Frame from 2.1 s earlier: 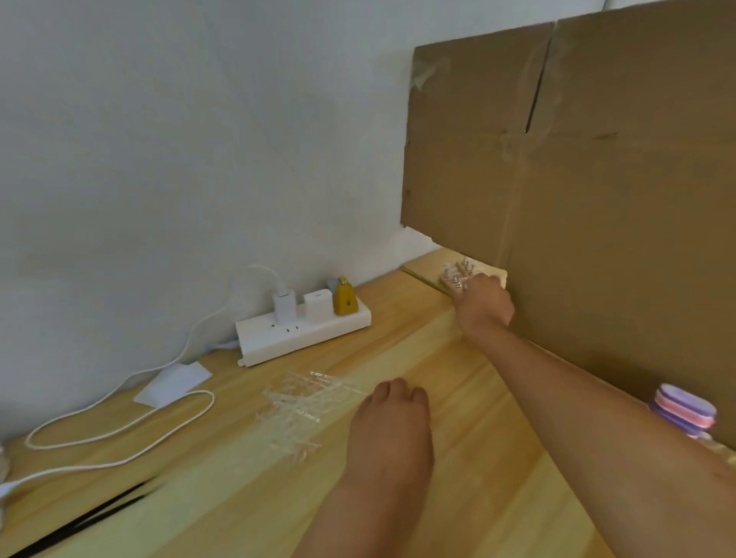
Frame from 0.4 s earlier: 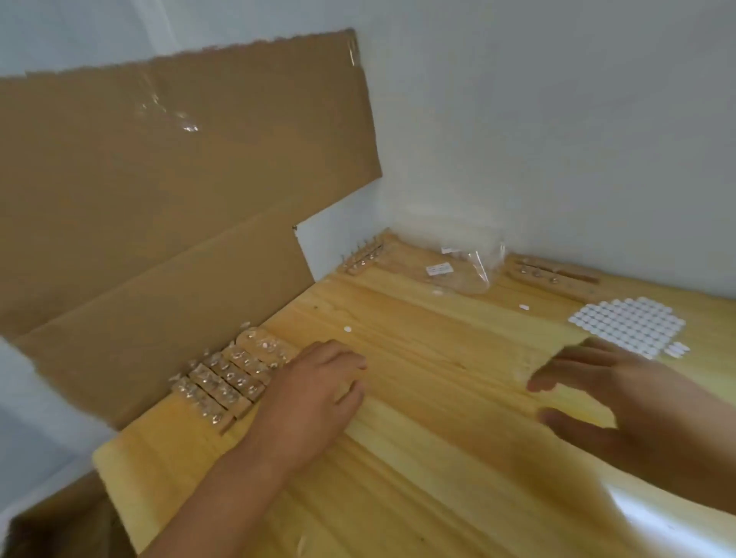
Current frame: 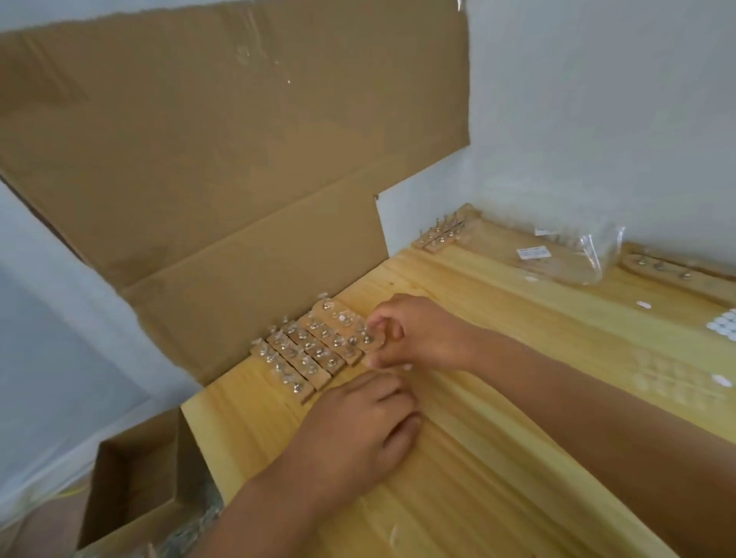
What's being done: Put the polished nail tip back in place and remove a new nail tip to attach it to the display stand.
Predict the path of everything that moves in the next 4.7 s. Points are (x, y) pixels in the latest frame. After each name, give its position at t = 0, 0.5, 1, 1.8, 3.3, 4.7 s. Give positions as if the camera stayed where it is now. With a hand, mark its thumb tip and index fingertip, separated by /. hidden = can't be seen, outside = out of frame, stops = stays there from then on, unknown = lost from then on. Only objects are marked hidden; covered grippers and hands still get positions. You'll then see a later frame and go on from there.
wooden nail display stand: (347, 322) (379, 317) outside outside outside outside
clear plastic strip of nail tips: (679, 382) (679, 382) (679, 382) outside outside outside
metal nail tip holder peg: (328, 305) (361, 306) outside outside stops
left hand: (421, 423)/(417, 429) (423, 379)/(423, 388) (644, 417)/(674, 358) outside outside outside
right hand: (362, 361)/(361, 325) (406, 337)/(417, 310) outside outside unknown

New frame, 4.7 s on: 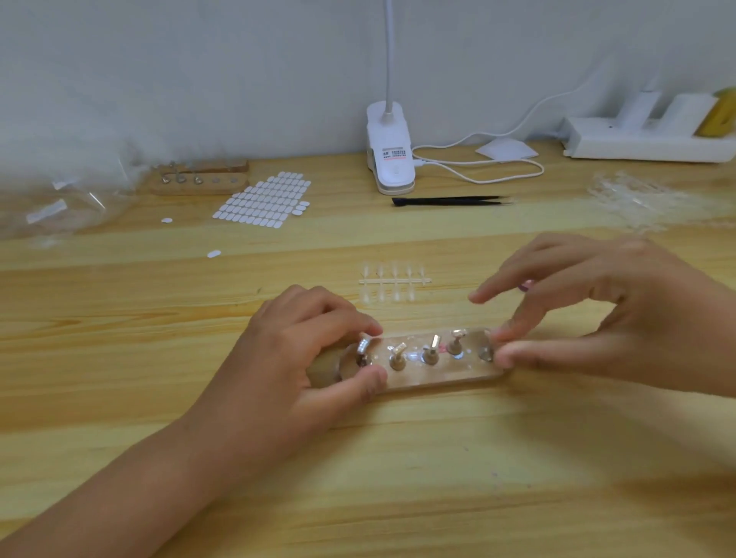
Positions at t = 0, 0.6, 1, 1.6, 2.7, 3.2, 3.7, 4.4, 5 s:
transparent nail tip: hidden hidden hidden (416, 259) hidden hidden hidden (458, 336) (458, 335)
left hand: (386, 371)/(386, 332) (379, 365)/(383, 275) (380, 366)/(384, 277) (387, 374)/(382, 286) unknown
right hand: (494, 356)/(496, 340) (409, 296)/(402, 288) (406, 277)/(409, 282) (415, 253)/(421, 255) unknown

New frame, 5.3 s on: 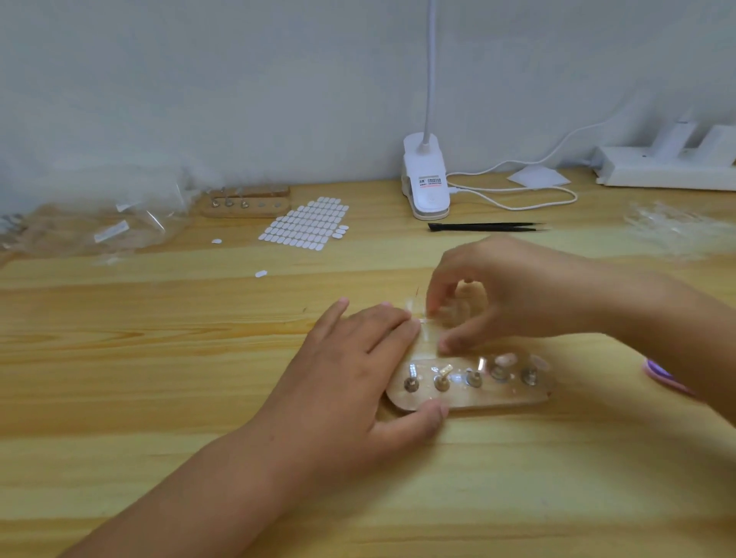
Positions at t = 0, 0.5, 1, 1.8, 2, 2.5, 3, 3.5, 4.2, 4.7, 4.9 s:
wooden nail display stand: (469, 385) (472, 385) (472, 384) (472, 380) (471, 380) (476, 384) (483, 383) stops
clear plastic strip of nail tips: (425, 318) (426, 320) (440, 320) (445, 319) (444, 320) (430, 323) (425, 320) (430, 319) (442, 320) stops
transparent nail tip: hidden hidden (465, 321) (474, 370) (473, 369) (482, 363) stops
transparent nail tip: hidden hidden hidden hidden hidden hidden hidden (428, 324) (443, 369) (438, 376) (437, 377)
left hand: (453, 406)/(428, 314) (455, 402)/(431, 316) (451, 403)/(432, 312) (449, 403)/(430, 312) (451, 404)/(432, 311) (450, 407)/(421, 338) (452, 410)/(422, 340) (453, 410)/(423, 343) stops
right hand: (433, 350)/(426, 317) (434, 314)/(433, 313) (464, 331)/(483, 319) (476, 404)/(481, 379) (470, 398)/(481, 379) (429, 354)/(419, 319) (420, 318)/(423, 314) (430, 331)/(435, 327) (441, 398)/(437, 365) (435, 405)/(440, 382) (433, 405)/(440, 385)

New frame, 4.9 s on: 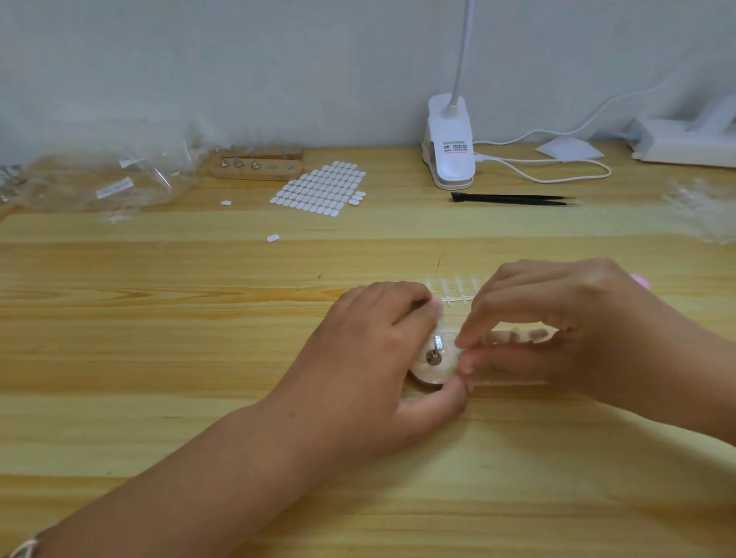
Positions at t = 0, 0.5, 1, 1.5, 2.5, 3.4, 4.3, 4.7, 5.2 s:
clear plastic strip of nail tips: (455, 297) (453, 296) (455, 295) (450, 298) (460, 277) hidden (434, 280) stops
transparent nail tip: hidden hidden hidden hidden (430, 296) (436, 337) (436, 340) stops
left hand: (476, 381)/(447, 318) (477, 386)/(444, 318) (479, 386)/(452, 310) (481, 387)/(443, 280) (480, 386)/(437, 315) (476, 379)/(450, 313) (476, 380)/(449, 297) (453, 368)/(447, 351) (454, 356)/(444, 349)
right hand: (460, 378)/(467, 358) (479, 365)/(463, 357) (471, 371)/(466, 364) (458, 311)/(445, 290) (431, 305)/(434, 290) (441, 378)/(444, 340) (440, 304)/(431, 311) (430, 330)/(435, 344) (425, 327)/(439, 342)

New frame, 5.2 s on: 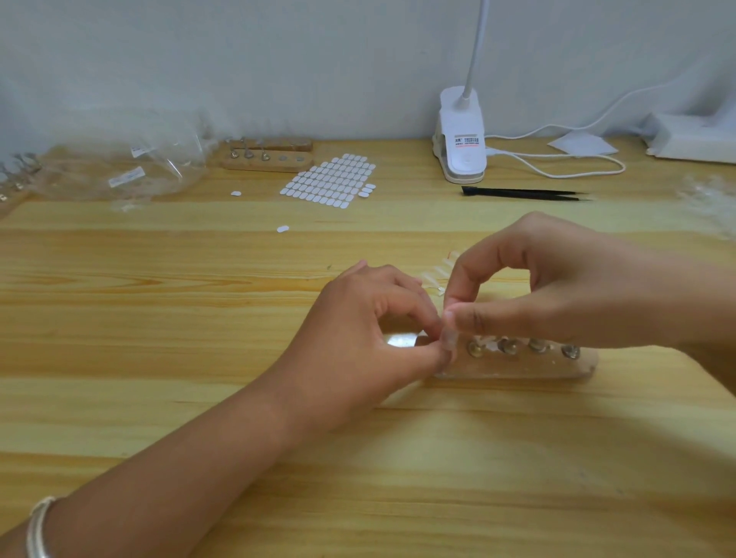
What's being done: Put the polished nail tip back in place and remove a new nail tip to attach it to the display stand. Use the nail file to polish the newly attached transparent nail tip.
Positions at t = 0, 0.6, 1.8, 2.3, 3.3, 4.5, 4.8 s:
purple and pink nail buffer: hidden hidden (667, 390) (598, 409) (600, 458) (538, 443) (583, 461)
metal nail tip holder peg: (447, 351) (448, 349) (571, 419) (546, 430) (563, 471) (532, 465) (539, 454)
transparent nail tip: (449, 336) (448, 336) (568, 381) (538, 399) hidden hidden hidden
left hand: (465, 347)/(454, 341) (462, 351)/(456, 332) (609, 469)/(602, 395) (575, 456)/(613, 387) (600, 498)/(613, 436) (550, 477)/(592, 438) (587, 476)/(629, 432)
right hand: (436, 317)/(450, 333) (437, 317)/(457, 334) (610, 382)/(618, 356) (601, 404)/(571, 363) (594, 425)/(564, 391) (569, 416)/(526, 389) (580, 425)/(552, 397)

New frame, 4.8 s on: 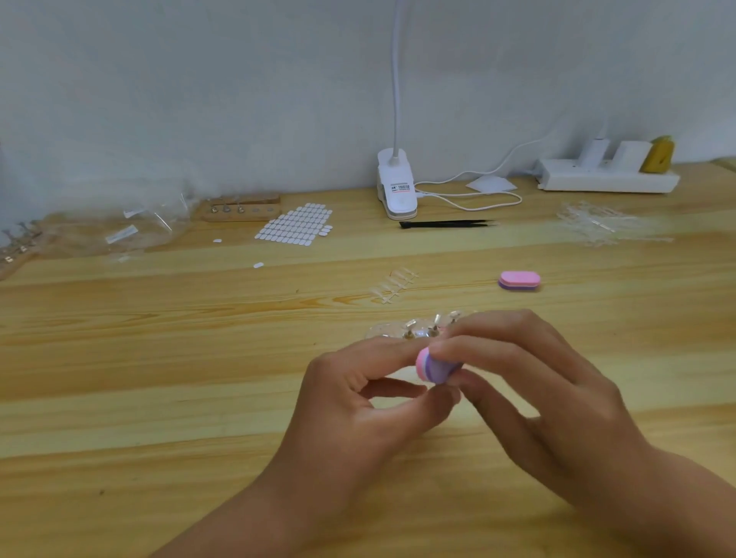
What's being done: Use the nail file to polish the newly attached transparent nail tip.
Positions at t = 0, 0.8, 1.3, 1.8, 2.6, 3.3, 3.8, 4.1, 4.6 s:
purple and pink nail buffer: (437, 365) (479, 327) (457, 358) (464, 345) (493, 312) (476, 346) (469, 368) (470, 360) (465, 369)
metal nail tip holder peg: (434, 384) (441, 361) (437, 368) (488, 462) (465, 387) (442, 360) (442, 363) (445, 365) hidden
transparent nail tip: hidden (441, 342) (432, 349) (475, 446) (470, 376) (444, 352) (444, 355) (447, 356) hidden
left hand: (454, 384)/(468, 350) (449, 383)/(456, 342) (443, 381)/(457, 347) (444, 366)/(448, 365) (474, 382)/(481, 391) (442, 359)/(464, 394) (445, 361)/(469, 400) (441, 362)/(467, 399) (456, 369)/(472, 408)
right hand: (457, 361)/(433, 343) (499, 330)/(478, 312) (483, 350)/(460, 332) (488, 342)/(463, 330) (505, 318)/(496, 296) (498, 343)/(476, 326) (489, 360)/(473, 339) (489, 357)/(476, 337) (480, 364)/(471, 341)

